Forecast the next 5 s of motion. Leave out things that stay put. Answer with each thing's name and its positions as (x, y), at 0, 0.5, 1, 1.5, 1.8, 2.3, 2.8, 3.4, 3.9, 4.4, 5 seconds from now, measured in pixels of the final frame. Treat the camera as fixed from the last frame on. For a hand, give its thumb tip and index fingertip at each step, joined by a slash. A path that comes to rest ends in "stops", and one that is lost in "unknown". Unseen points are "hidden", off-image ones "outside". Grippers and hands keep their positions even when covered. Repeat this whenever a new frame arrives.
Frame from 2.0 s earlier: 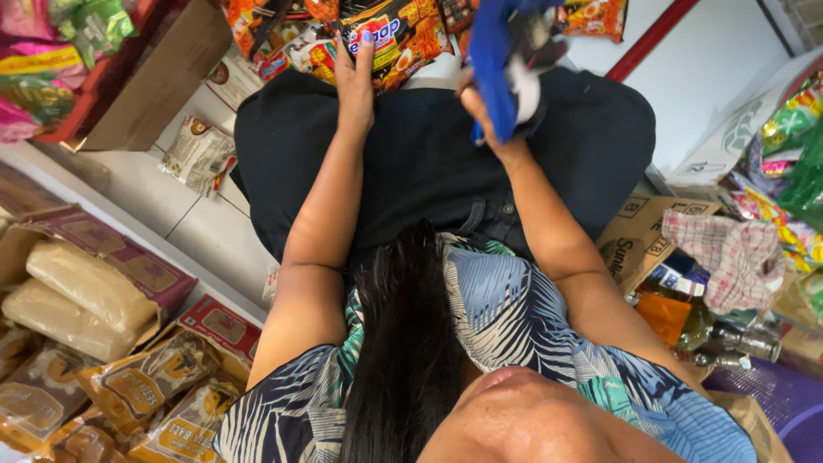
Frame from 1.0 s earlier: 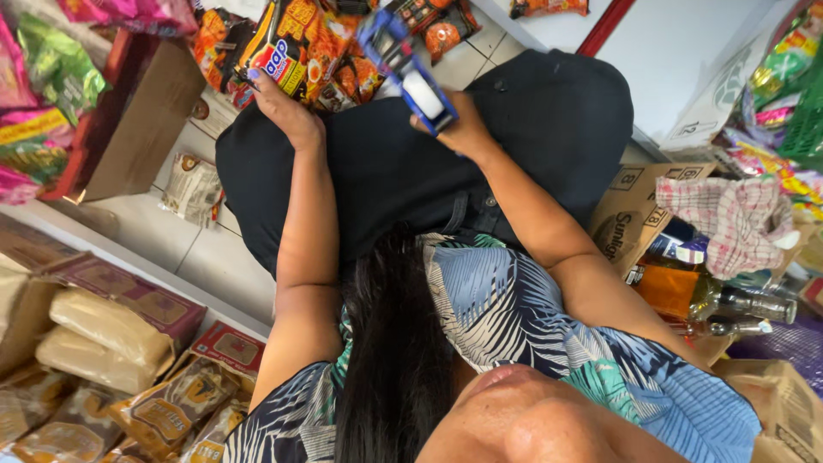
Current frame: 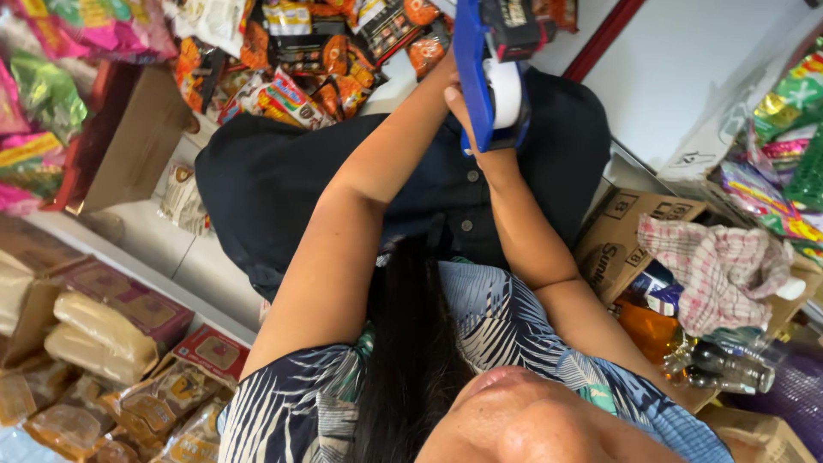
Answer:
blue price label gun: (495, 67) (468, 62) (428, 66) (388, 95) (420, 95) (487, 73) (478, 71) (389, 103) (517, 70) (516, 55) (472, 63)
black and orange noodle packet: (459, 32) (500, 12) (500, 12) (500, 12) (500, 12) hidden hidden hidden hidden hidden hidden
white Indomie noodle packet: (208, 21) (206, 47) (207, 66) (316, 94) (312, 81) (356, 105) (356, 83) (313, 59) (357, 54) (386, 38) (422, 18)
left hand: (532, 33)/(526, 7) (312, 37)/(288, 25) (246, 43)/(230, 43) (306, 73)/(310, 61) (303, 75)/(330, 56) (326, 80)/(385, 87) (355, 87)/(360, 68) (295, 67)/(307, 51) (362, 76)/(343, 57) unknown
right hand: (450, 92)/(463, 68) (432, 102)/(444, 78) (407, 113)/(415, 95) (380, 141)/(384, 120) (386, 130)/(391, 108) (440, 97)/(448, 64) (438, 88)/(448, 63) (394, 147)/(400, 125) (473, 83)/(483, 66) (468, 82)/(481, 56) (438, 91)/(451, 70)

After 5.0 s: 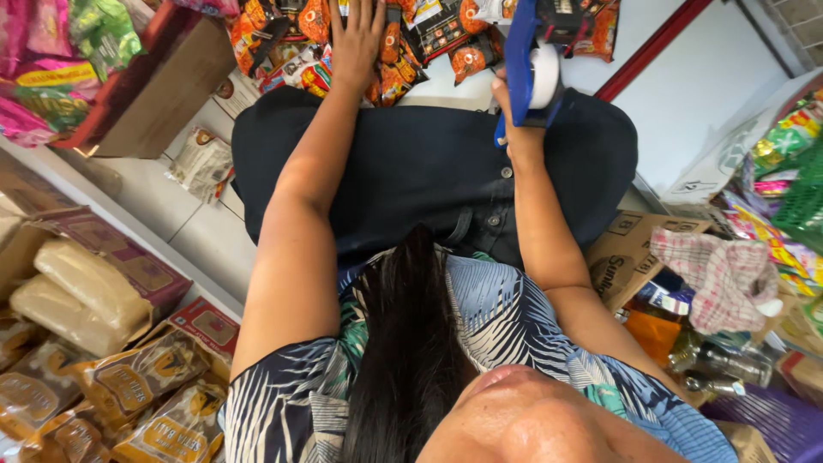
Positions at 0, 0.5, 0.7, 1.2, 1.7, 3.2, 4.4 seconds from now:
blue price label gun: (534, 64) (507, 66) (504, 69) (499, 76) (528, 77) (451, 88) (586, 68)
orange and black noodle packet: (360, 26) (400, 47) (436, 53) (409, 58) (452, 66) (367, 28) outside
left hand: (360, 48)/outside (386, 65)/(391, 51) (421, 88)/(436, 75) (391, 63)/(395, 47) (400, 70)/(434, 58) (332, 43)/(350, 34) (493, 5)/outside
right hand: (494, 86)/(511, 67) (472, 90)/(484, 69) (467, 86)/(487, 63) (463, 95)/(478, 74) (482, 87)/(497, 63) (447, 137)/(452, 118) (533, 88)/(539, 65)

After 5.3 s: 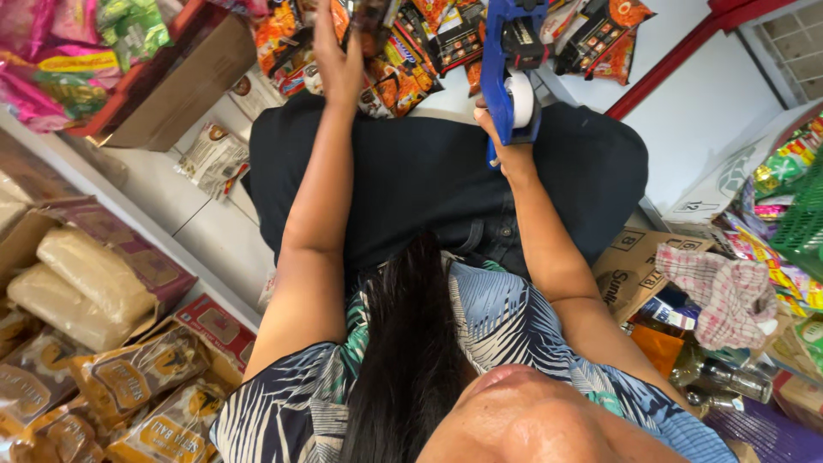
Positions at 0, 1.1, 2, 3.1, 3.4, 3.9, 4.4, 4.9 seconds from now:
blue price label gun: (514, 71) (503, 88) (462, 98) (660, 110) (685, 95) (680, 95) (624, 77) (554, 81)
black and orange Sedaap noodle packet: (363, 19) (450, 95) (418, 82) (529, 29) (538, 6) hidden hidden hidden
left hand: (353, 30)/outside (421, 75)/(427, 65) (400, 62)/(411, 60) (528, 43)/(520, 8) (592, 53)/(625, 16) (574, 66)/(546, 3) (487, 83)/(490, 36) (349, 81)/(348, 53)
right hand: (477, 115)/(489, 96) (464, 116)/(476, 97) (444, 141)/(450, 119) (601, 101)/(624, 77) (624, 96)/(639, 71) (611, 96)/(626, 70) (567, 93)/(575, 71) (513, 102)/(522, 87)

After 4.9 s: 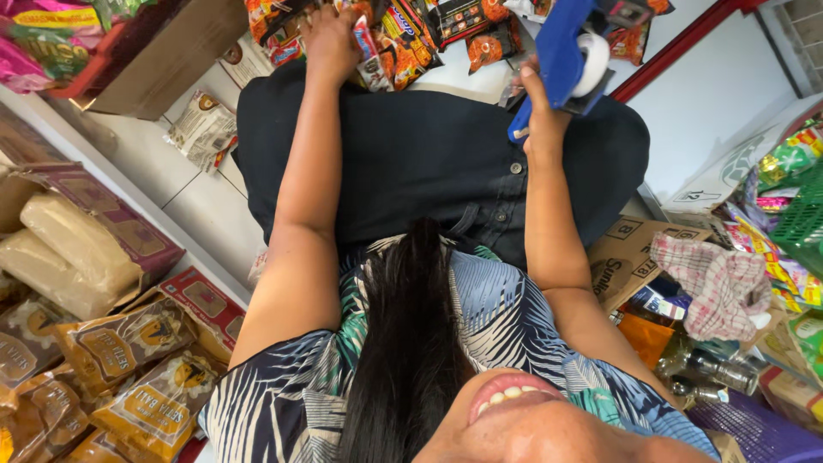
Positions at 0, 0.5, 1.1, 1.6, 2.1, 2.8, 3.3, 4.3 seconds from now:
blue price label gun: (572, 51) (526, 56) (463, 67) (445, 84) (644, 79) (736, 94) (719, 66) (571, 62)
white Indomie noodle packet: (363, 54) (390, 25) (409, 40) (377, 9) (433, 13) (543, 20) (667, 28) (667, 28)
left hand: (353, 45)/(353, 12) (357, 4)/outside (393, 14)/(412, 19) outside (378, 1)/outside unknown
right hand: (528, 73)/(537, 57) (490, 86)/(502, 70) (440, 114)/(450, 88) (442, 136)/(448, 120) (590, 78)/(610, 58) (678, 76)/(686, 54) (650, 62)/(654, 41) (531, 76)/(540, 62)

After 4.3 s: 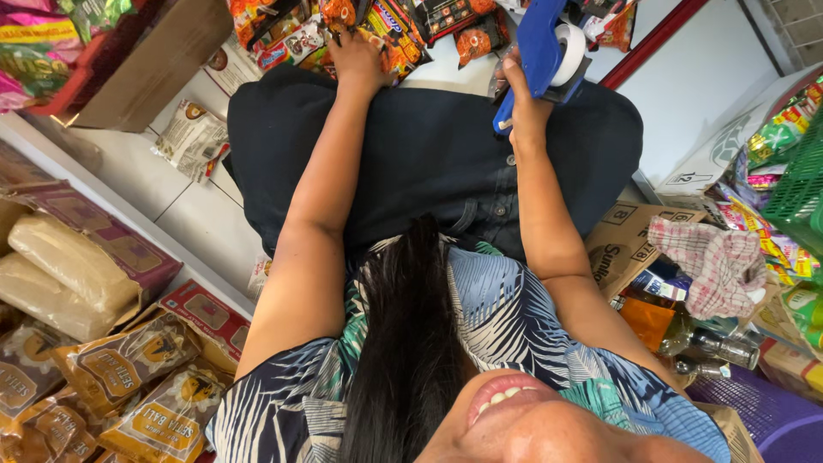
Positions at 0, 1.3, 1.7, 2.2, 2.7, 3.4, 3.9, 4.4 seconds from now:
blue price label gun: (547, 49) (555, 55) (580, 48) (540, 35) (580, 42) (473, 63) (455, 72) (546, 63)
black and orange Sedaap noodle packet: (379, 62) (496, 39) (500, 33) (426, 26) (487, 60) (414, 27) (385, 7) (385, 3)
left hand: (392, 78)/(370, 45) (460, 83)/(458, 58) (477, 109)/(477, 71) (421, 31)/(415, 2) (415, 66)/(456, 48) (385, 25)/(412, 17) (335, 11)/outside (350, 16)/outside
right hand: (508, 65)/(516, 51) (520, 63)/(516, 48) (528, 56)/(540, 34) (490, 74)/(500, 48) (521, 65)/(538, 37) (452, 104)/(459, 87) (449, 124)/(450, 98) (507, 83)/(520, 63)

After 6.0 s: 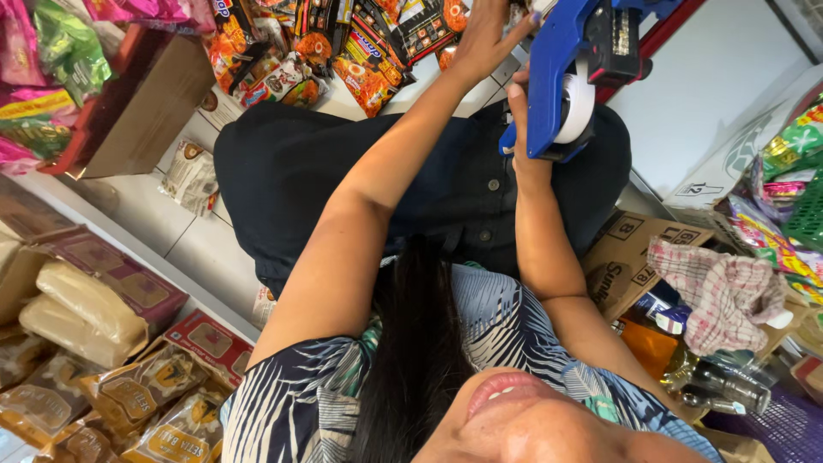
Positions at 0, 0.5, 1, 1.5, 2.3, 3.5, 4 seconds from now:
blue price label gun: (572, 75) (535, 73) (471, 75) (491, 76) (425, 96) (415, 102) (409, 105)
orange and black Sedaap noodle packet: (321, 26) (312, 26) (347, 60) (390, 104) (363, 81) (334, 86) (333, 91)
right hand: (512, 92)/(531, 58) (485, 96)/(494, 81) (443, 106)/(453, 90) (460, 91)/(465, 77) (405, 128)/(415, 103) (403, 143)/(406, 129) (399, 147)/(400, 132)

